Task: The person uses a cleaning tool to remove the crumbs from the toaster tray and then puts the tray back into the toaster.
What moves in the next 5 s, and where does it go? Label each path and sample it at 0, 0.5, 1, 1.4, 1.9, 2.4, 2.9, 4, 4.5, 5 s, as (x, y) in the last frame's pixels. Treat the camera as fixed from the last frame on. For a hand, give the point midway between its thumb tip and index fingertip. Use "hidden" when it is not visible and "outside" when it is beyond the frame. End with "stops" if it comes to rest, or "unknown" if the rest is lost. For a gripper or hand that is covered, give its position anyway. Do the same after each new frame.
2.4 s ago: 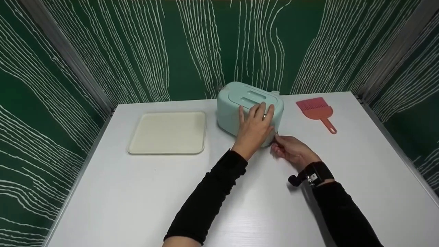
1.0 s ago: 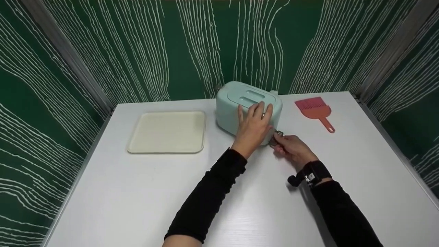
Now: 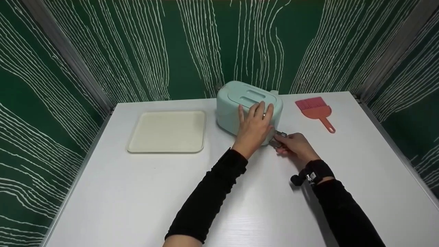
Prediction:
right hand: (285, 140) (286, 138) (286, 139) (286, 138) (285, 139) (286, 139) (286, 139) (288, 140) (292, 142) (294, 142)

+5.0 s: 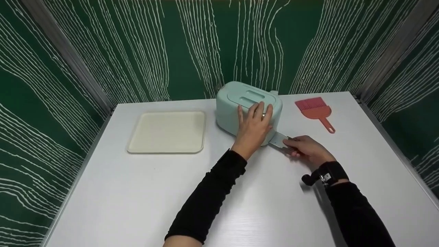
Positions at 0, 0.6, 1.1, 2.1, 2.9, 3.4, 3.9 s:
metal crumb tray: (278, 139) (279, 141) (281, 141) (283, 142) (286, 144) (289, 145) (293, 147)
right hand: (293, 142) (297, 144) (300, 146) (305, 147) (309, 150) (313, 151) (315, 153)

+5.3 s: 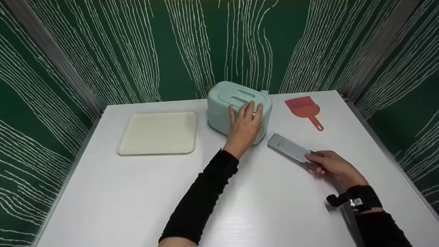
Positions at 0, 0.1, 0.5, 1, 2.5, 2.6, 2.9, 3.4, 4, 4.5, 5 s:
metal crumb tray: (292, 150) (293, 150) (294, 150) (294, 149) (291, 142) (289, 142) (286, 142) (283, 145) (285, 147) (279, 150) (270, 160)
left hand: (271, 114) (271, 114) (271, 113) (270, 115) (291, 154) (295, 156) (299, 156) (300, 155) (299, 156) (291, 162) (277, 168)
right hand: (315, 157) (315, 157) (316, 158) (317, 158) (310, 153) (308, 154) (303, 156) (298, 162) (299, 163) (291, 165) (307, 152)

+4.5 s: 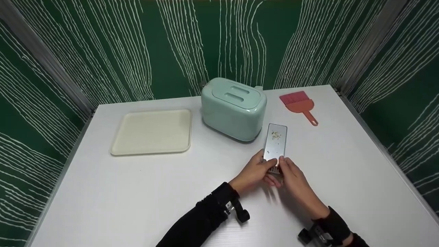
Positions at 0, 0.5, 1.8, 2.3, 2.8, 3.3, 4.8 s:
metal crumb tray: (275, 146) (266, 156) (223, 159) (209, 153) (201, 150) (200, 149) (184, 142)
orange brush with pink bristles: (299, 104) (299, 104) (299, 104) (299, 108) (301, 119) (300, 124) (300, 120)
left hand: (287, 157) (273, 164) (227, 165) (212, 158) (204, 154) (204, 155) (187, 148)
right hand: (287, 161) (302, 148) (312, 120) (315, 126) (319, 130) (320, 138) (318, 134)

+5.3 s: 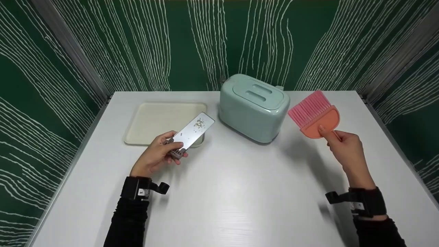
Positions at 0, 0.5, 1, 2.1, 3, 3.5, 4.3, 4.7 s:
metal crumb tray: (191, 134) (179, 130) (174, 131) (164, 139) (161, 135) (161, 133) (162, 127) (163, 126)
orange brush with pink bristles: (318, 119) (289, 117) (233, 120) (178, 120) (175, 120) (178, 117) (190, 116) (193, 116)
left hand: (193, 140) (180, 135) (173, 135) (172, 134) (169, 129) (167, 132) stops
right hand: (335, 137) (309, 134) (256, 133) (202, 128) (196, 127) (199, 126) (207, 124) (211, 124)

